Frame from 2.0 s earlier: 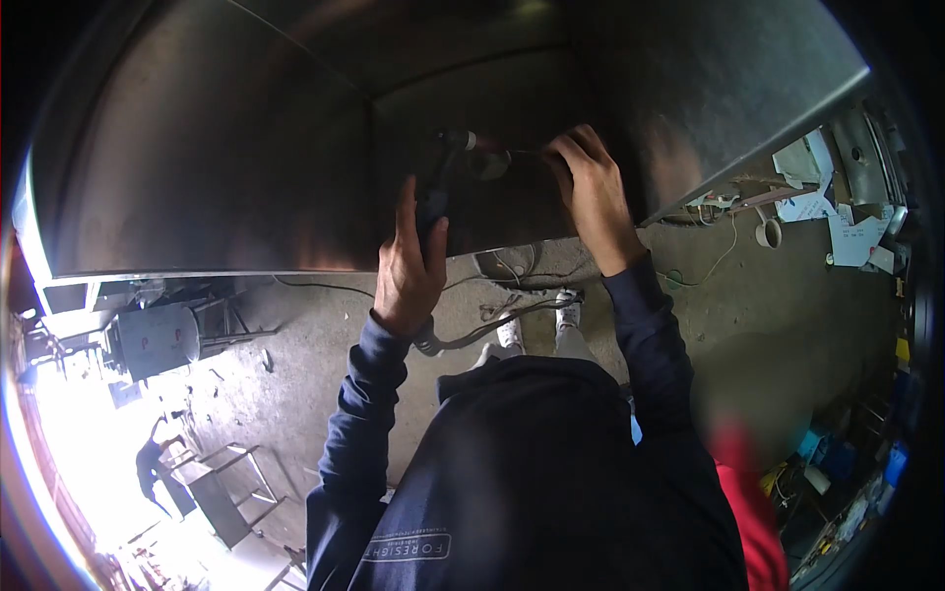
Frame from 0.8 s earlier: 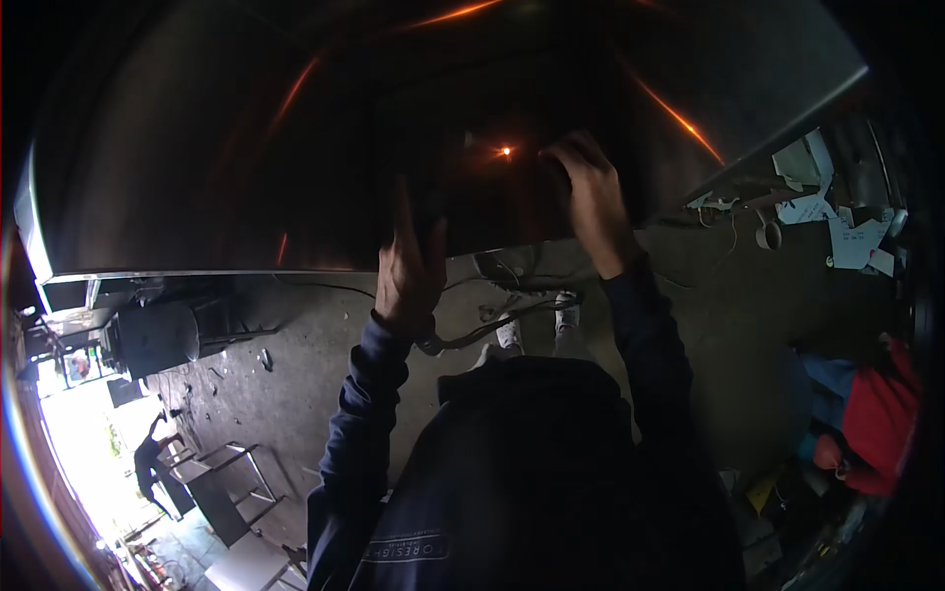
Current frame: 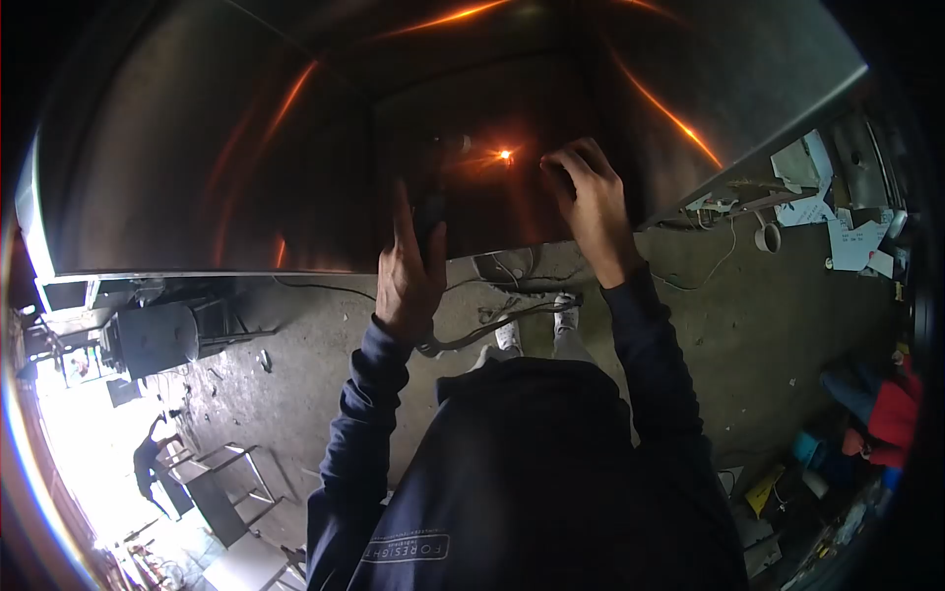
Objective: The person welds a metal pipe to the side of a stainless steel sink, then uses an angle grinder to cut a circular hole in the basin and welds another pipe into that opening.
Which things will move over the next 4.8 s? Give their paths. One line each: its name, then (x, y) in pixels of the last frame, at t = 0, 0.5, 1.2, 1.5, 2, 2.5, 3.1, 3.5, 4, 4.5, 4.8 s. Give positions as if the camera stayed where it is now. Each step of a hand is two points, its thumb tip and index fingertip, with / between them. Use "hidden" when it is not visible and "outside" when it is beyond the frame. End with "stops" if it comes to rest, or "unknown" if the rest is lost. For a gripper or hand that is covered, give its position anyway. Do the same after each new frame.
TIG welding torch with pink nozzle: (431, 201) (435, 199) (541, 230) (551, 233) stops
thin metal filler rod: (530, 158) (531, 156) (642, 253) (640, 251) stops
left hand: (440, 226)/(395, 174) (443, 223)/(399, 170) (532, 253)/(524, 194) (545, 254)/(539, 198) (546, 254)/(532, 196) (552, 259)/(539, 198) (551, 257)/(531, 194) (550, 258)/(533, 198) (552, 261)/(525, 192) (548, 262)/(538, 205) (545, 264)/(532, 200)
right hand: (551, 166)/(551, 155) (549, 163)/(550, 152) (642, 276)/(659, 272) (636, 268)/(649, 267) (638, 260)/(651, 250) (639, 260)/(652, 245) (645, 277)/(651, 260) stops

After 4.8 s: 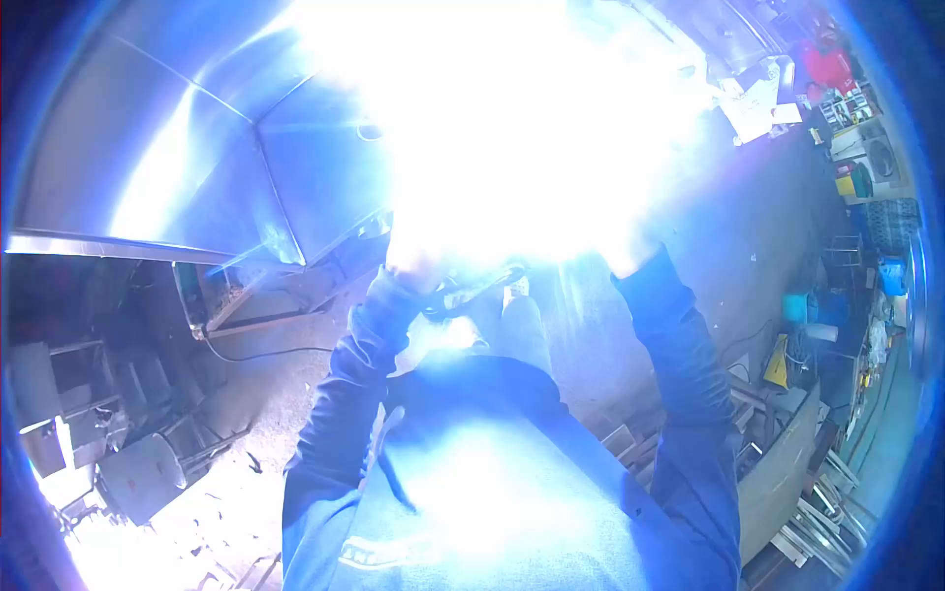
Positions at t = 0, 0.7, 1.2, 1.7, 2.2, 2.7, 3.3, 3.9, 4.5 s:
TIG welding torch with pink nozzle: (455, 155) (455, 155) (453, 156) (455, 156) hidden hidden (454, 159) (238, 344) hidden
left hand: (460, 193)/(423, 136) (459, 178)/(421, 124) (460, 178)/(417, 122) (459, 176)/(417, 122) (461, 180)/(426, 128) (456, 186)/(414, 124) (458, 185)/(415, 126) (318, 322)/(286, 325) unknown
right hand: (560, 159)/(553, 140) (555, 158)/(552, 140) (558, 158)/(554, 141) (559, 157)/(556, 139) (556, 156)/(552, 141) (559, 160)/(554, 141) (633, 316)/(635, 309) (651, 140)/(639, 131) outside

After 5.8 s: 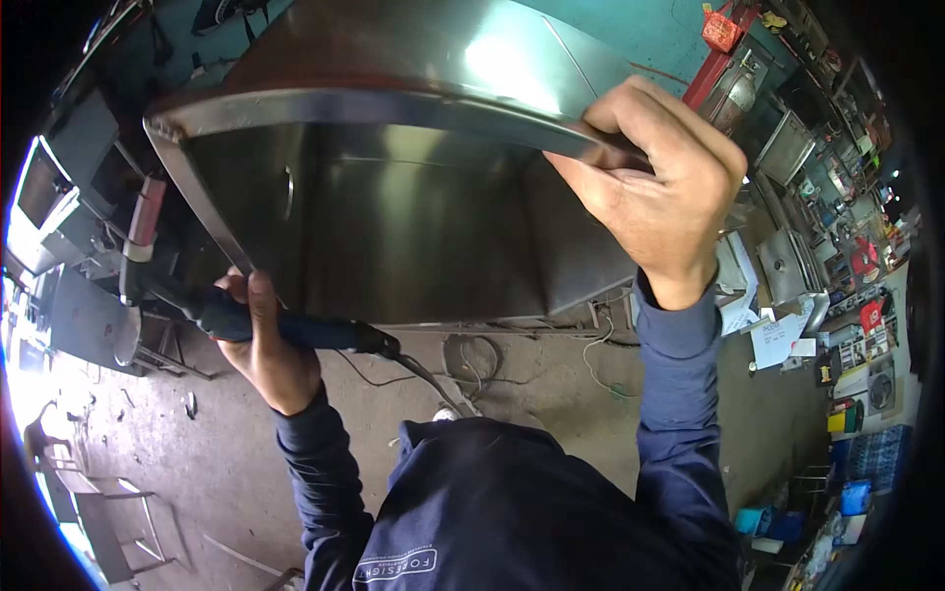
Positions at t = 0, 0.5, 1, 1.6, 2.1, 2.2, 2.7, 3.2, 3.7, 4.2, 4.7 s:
TIG welding torch with pink nozzle: (229, 316) (360, 220) (385, 189) (482, 266) (523, 256) (546, 273) (561, 298) stops
thin metal filler rod: (569, 56) (598, 84) hidden hidden hidden hidden (614, 336) stops
stainless steel sink basin: (421, 185) (521, 187) (539, 200) (560, 211) stops
left hand: (268, 270)/(244, 277) (389, 196)/(384, 202) (409, 171)/(402, 167) (483, 288)/(478, 251) (519, 272)/(522, 226) (535, 286)/(540, 239) (554, 309)/(568, 266) (555, 313)/(570, 271) (555, 314)/(567, 269) (554, 315)/(568, 274) (555, 315)/(566, 265)
right hand: (574, 127)/(606, 134) (581, 149)/(601, 132) (583, 106)/(617, 105) (642, 365)/(639, 350) (605, 379)/(606, 367) (604, 374)/(606, 362) (605, 358)/(610, 347) stops

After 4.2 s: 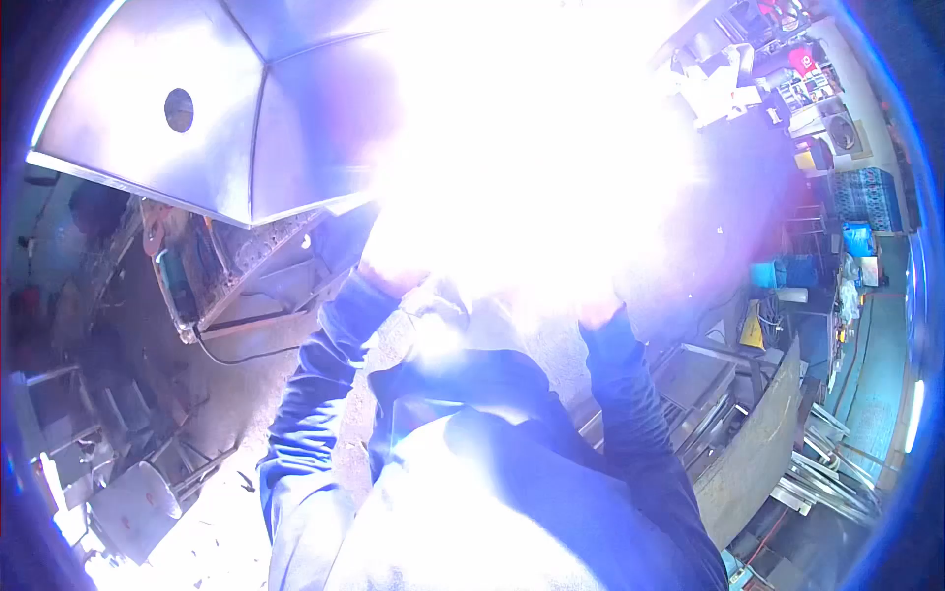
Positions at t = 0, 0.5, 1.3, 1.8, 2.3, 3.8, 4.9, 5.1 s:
left hand: (454, 201)/(439, 142) (455, 200)/(429, 132) (453, 200)/(426, 132) (452, 200)/(421, 130) (451, 201)/(432, 135) (448, 202)/(420, 129) (446, 206)/(423, 138) (446, 206)/(424, 138)
right hand: (546, 212)/(539, 198) (548, 211)/(542, 197) (545, 214)/(542, 197) (548, 214)/(541, 198) (555, 210)/(551, 194) (546, 214)/(543, 199) (555, 218)/(552, 202) (582, 235)/(579, 223)

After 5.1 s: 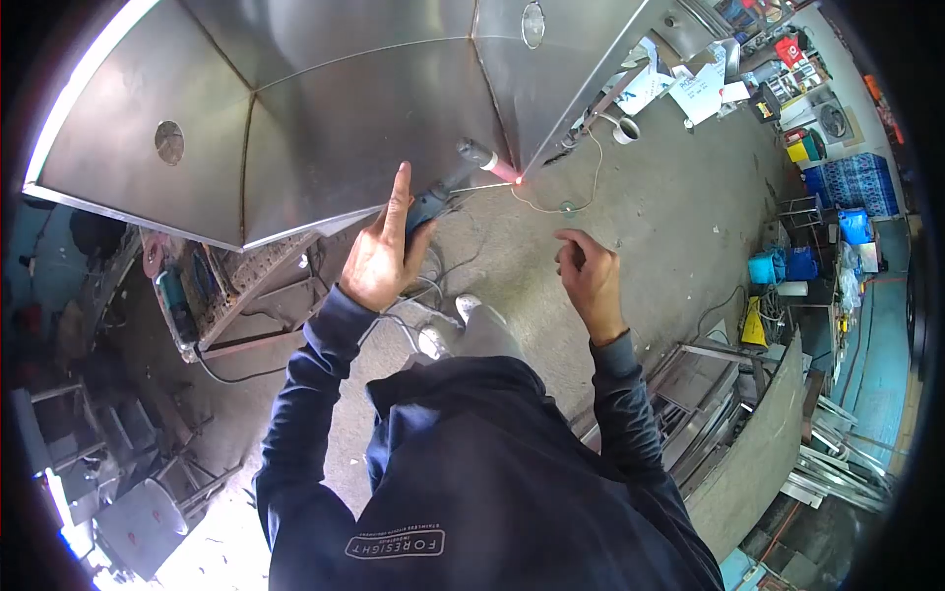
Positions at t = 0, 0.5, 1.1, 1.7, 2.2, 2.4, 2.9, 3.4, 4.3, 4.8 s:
TIG welding torch with pink nozzle: (430, 202) (333, 250) hidden hidden hidden hidden (121, 453) (93, 331) (115, 338) (99, 312)
stainless steel sink basin: (360, 92) (360, 92) (360, 92) (338, 24) (389, 8) outside (269, 98) (270, 125) (278, 146) (282, 129)
left hand: (427, 224)/(401, 159) (377, 257)/(356, 231) unknown
right hand: (564, 244)/(561, 233) (607, 213)/(605, 196) (578, 146)/(590, 115) (504, 125)/(533, 110) (608, 47)/(627, 47) outside unknown

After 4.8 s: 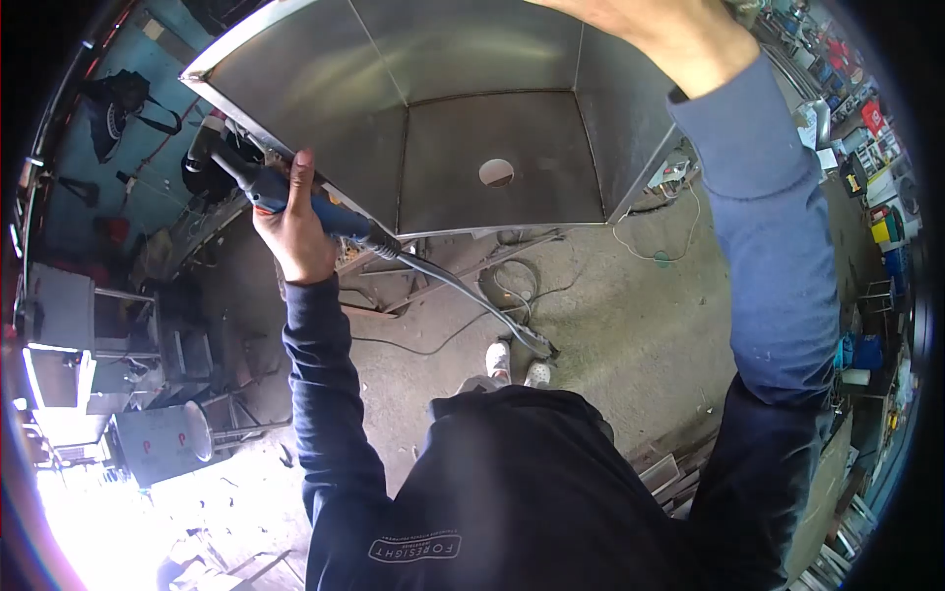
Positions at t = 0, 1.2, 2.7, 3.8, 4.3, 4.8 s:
TIG welding torch with pink nozzle: (273, 189) (439, 231) hidden (532, 229) stops
stainless steel sink basin: (458, 115) (492, 138) stops
left hand: (301, 150)/(291, 159) (456, 246)/(428, 197) (528, 252)/(523, 208) (535, 240)/(519, 183) stops
right hand: outside (610, 283)/(606, 267) (606, 260)/(600, 237) (605, 259)/(603, 236) (608, 240)/(609, 269) (607, 241)/(608, 268)

